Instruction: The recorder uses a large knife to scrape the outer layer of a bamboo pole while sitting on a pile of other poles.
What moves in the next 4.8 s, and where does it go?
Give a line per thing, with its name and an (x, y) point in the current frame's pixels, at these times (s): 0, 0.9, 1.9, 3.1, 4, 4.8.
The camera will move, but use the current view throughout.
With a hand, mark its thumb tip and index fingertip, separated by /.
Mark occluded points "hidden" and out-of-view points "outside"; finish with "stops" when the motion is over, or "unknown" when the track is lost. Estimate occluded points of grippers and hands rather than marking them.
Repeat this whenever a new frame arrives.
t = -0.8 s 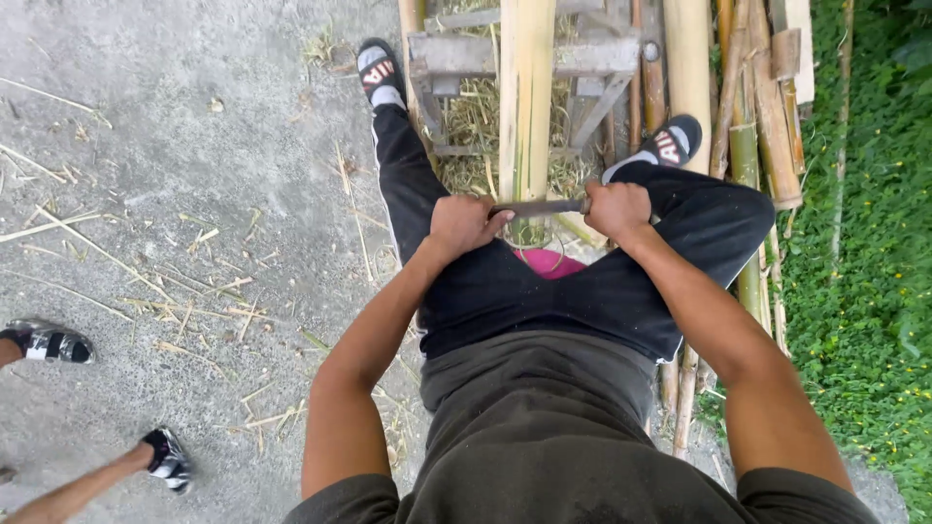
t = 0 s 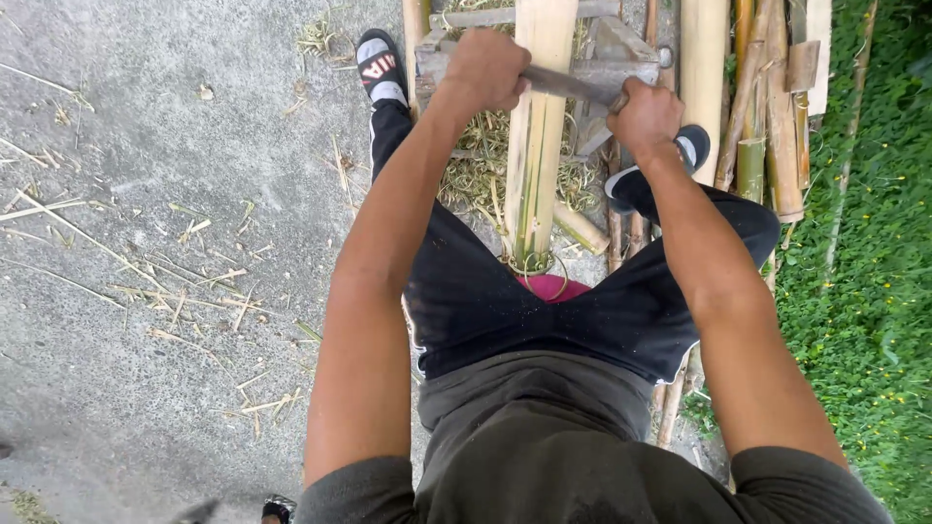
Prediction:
large metal knife: (565, 84) (555, 159) (550, 170) (562, 186) (558, 196) (565, 175)
left hand: (516, 86)/(506, 74) (505, 160)/(491, 152) (507, 172)/(493, 163) (523, 192)/(499, 189) (523, 209)/(502, 208) (526, 181)/(505, 174)
right hand: (615, 115)/(624, 97) (598, 175)/(605, 160) (599, 193)/(594, 168) (604, 190)/(607, 182) (602, 204)/(600, 194) (611, 183)/(615, 174)

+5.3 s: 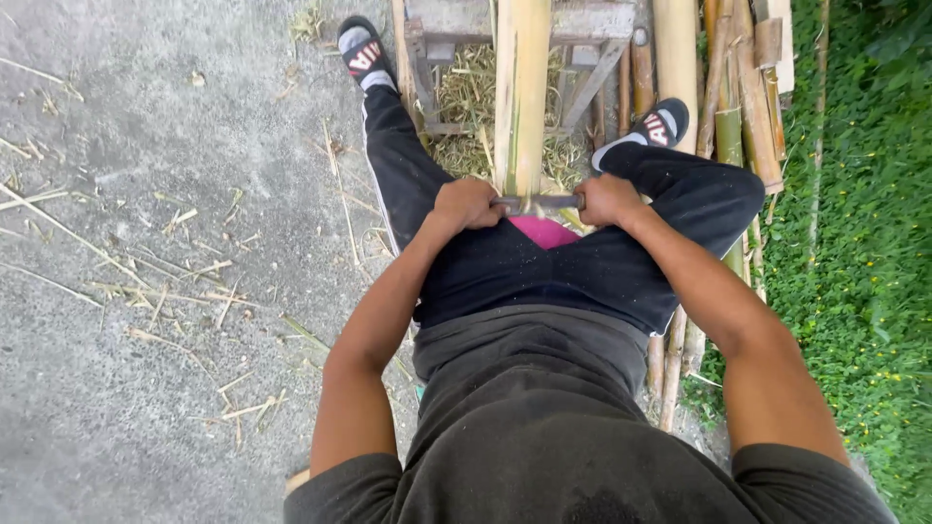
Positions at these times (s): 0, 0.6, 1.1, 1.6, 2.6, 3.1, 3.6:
large metal knife: (540, 202) (551, 192) (551, 106) (569, 0) (553, 97) (543, 195) (551, 47)
left hand: (504, 213)/(491, 208) (522, 203)/(504, 204) (512, 113)/(499, 104) (526, 8)/outside (512, 101)/(500, 94) (497, 193)/(494, 186) (504, 49)/(499, 41)
right hand: (585, 213)/(579, 200) (592, 188)/(588, 182) (602, 123)/(604, 108) (624, 27)/(630, 12) (606, 115)/(613, 105) (591, 204)/(595, 193) (599, 68)/(603, 52)

